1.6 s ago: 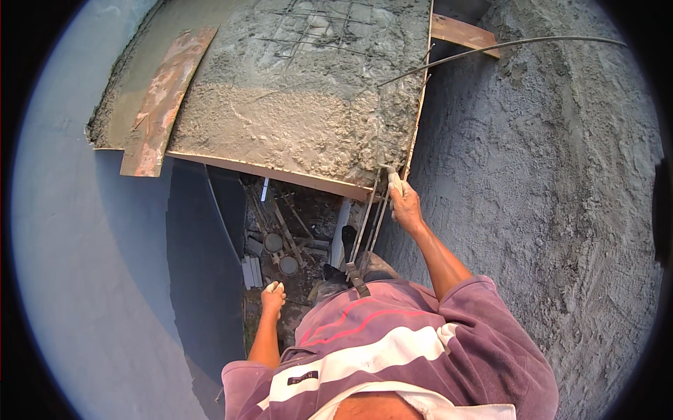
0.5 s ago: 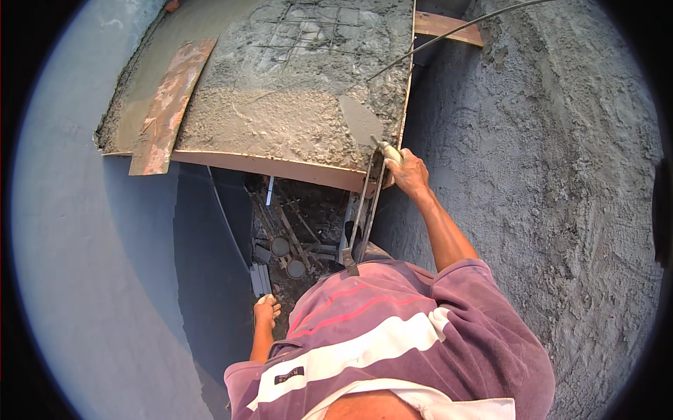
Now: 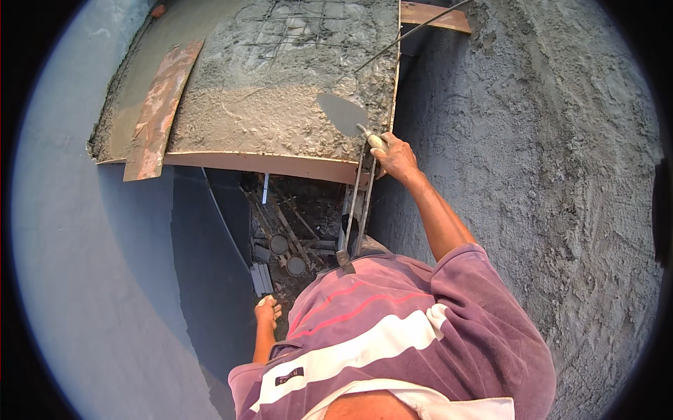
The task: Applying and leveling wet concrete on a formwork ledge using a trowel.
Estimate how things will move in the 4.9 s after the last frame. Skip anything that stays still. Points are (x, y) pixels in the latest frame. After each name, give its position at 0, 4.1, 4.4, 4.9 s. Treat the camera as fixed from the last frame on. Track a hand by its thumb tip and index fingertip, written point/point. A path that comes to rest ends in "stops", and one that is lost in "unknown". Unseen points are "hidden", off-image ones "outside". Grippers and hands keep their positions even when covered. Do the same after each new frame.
trowel with wooden handle: (357, 126) (330, 160) stops
long hooked steel rod: (421, 27) (328, 119) (325, 153) (298, 215)
left hand: (270, 296)/(271, 295) (283, 204)/(278, 207) (285, 228)/(283, 227) (280, 245)/(277, 243)
right hand: (374, 151)/(384, 141) (266, 1)/outside (209, 176)/(244, 128) (250, 250)/(262, 239)

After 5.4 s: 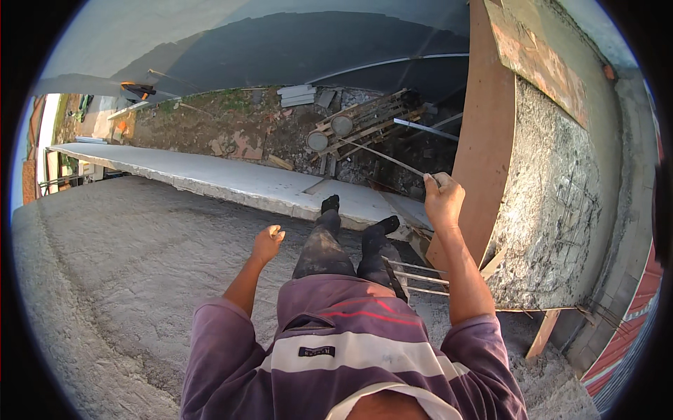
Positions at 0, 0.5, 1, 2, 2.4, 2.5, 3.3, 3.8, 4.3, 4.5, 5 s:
long hooked steel rod: (387, 157) (360, 128) (354, 145) (378, 185) (476, 184) (507, 200) (595, 314) (602, 265) hidden hidden (568, 398)
orange bucket with wire handle: (342, 126) (342, 126) (342, 126) (361, 171) (369, 191) (371, 189) (387, 165) (380, 180) (395, 199) (399, 204) (378, 168)
left hand: (283, 233)/(279, 229) (265, 279)/(267, 279) (271, 274)/(273, 272) (385, 166)/(385, 169) (442, 193)/(431, 196) (468, 200)/(453, 201) (493, 204)/(470, 198) unknown
right hand: (429, 173)/(433, 184) (380, 126)/(388, 133) (382, 148)/(385, 144) (416, 140)/(424, 132) (628, 208)/(598, 158) (591, 198)/(562, 160) unknown

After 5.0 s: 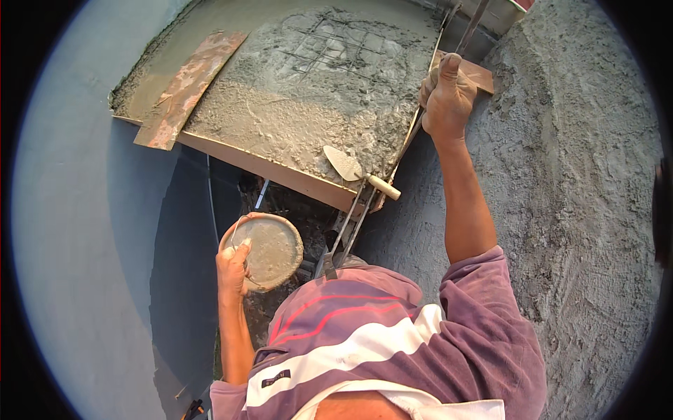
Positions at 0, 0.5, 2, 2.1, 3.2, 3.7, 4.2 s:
long hooked steel rod: (454, 61) (485, 99) (519, 119) (515, 120) (506, 123) stops
orange bucket with wire handle: (264, 251) (263, 255) (277, 241) (276, 241) (251, 180) (343, 66) outside
left hand: (249, 240)/(250, 241) (245, 245)/(245, 258) (266, 235)/(264, 246) (266, 235)/(263, 247) (263, 196)/(253, 178) (318, 52)/(298, 62) outside
right hand: (458, 59)/(443, 90) (473, 104)/(455, 120) (493, 119)/(474, 122) (493, 122)/(480, 125) (234, 50)/(250, 75) (393, 52)/(397, 60) (428, 24)/(426, 29)

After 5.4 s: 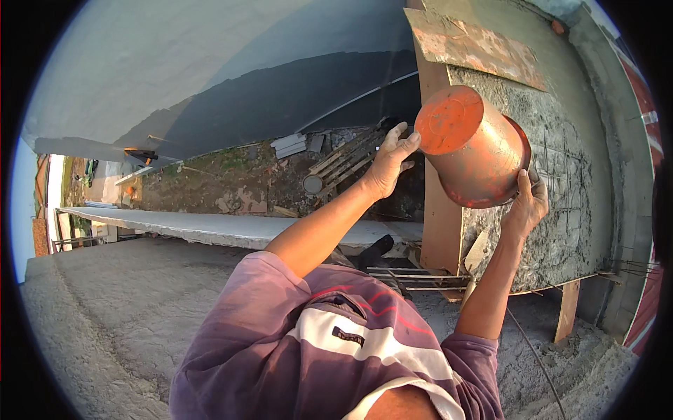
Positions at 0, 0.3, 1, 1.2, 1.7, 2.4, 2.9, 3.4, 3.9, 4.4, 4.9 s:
long hooked steel rod: (538, 362) (538, 362) (538, 362) (546, 391) (588, 332) (601, 94) (536, 131) (427, 211) (402, 210) (346, 202) (329, 200)
orange bucket with wire handle: (473, 147) (278, 127) hidden hidden hidden hidden hidden hidden hidden hidden hidden
left hand: (413, 133)/(404, 127) (244, 168)/(233, 173) (311, 190)/(299, 178) (335, 170)/(329, 156) (419, 143)/(418, 124) (591, 132)/(566, 121) (424, 181)/(416, 179) (380, 213)/(371, 211) (364, 211)/(362, 207) (347, 202)/(343, 200) (326, 197)/(320, 197)
right hand: (521, 168)/(521, 170) (347, 154)/(373, 135) (559, 398)/(553, 416) (561, 417)/(563, 407) unknown

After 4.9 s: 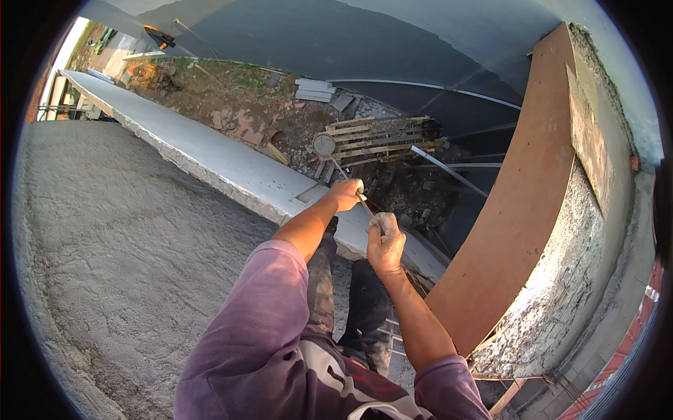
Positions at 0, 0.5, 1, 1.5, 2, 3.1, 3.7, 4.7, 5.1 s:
long hooked steel rod: (357, 193) (373, 211) (509, 135) (625, 318) (598, 391) hidden hidden outside outside
orange bucket with wire handle and gray patches: (324, 145) (335, 171) (408, 301) outside (555, 393) (502, 409) outside (476, 315) (471, 314)
left hand: (365, 197)/(357, 193) (384, 212)/(379, 207) (552, 167)/(505, 177) unknown
right hand: (375, 224)/(375, 221) (416, 261)/(414, 249) unknown

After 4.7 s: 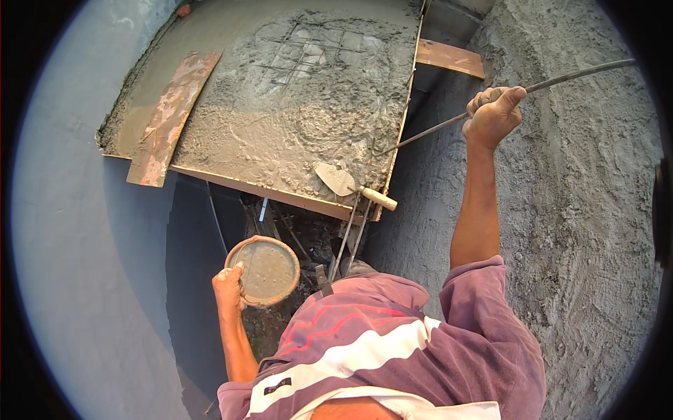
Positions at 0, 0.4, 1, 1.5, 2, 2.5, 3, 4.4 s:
long hooked steel rod: (505, 97) (514, 126) (550, 129) (500, 143) stops
orange bucket with wire handle and gray patches: (264, 271) (260, 280) (265, 275) (268, 266) (221, 303) (249, 175) (303, 88) (233, 236)
left hand: (239, 263)/(238, 274) (239, 273)/(240, 281) (245, 268)/(243, 277) (263, 271)/(256, 281) (186, 312)/(187, 294) (230, 199)/(238, 181) (280, 83)/(258, 89) (244, 264)/(242, 255)
right hand: (527, 90)/(499, 107) (534, 120)/(504, 131) (524, 134)/(497, 136) (288, 242)/(268, 211) (198, 318)/(212, 306) (228, 98)/(253, 97) (351, 82)/(355, 86) (224, 177)/(239, 184)

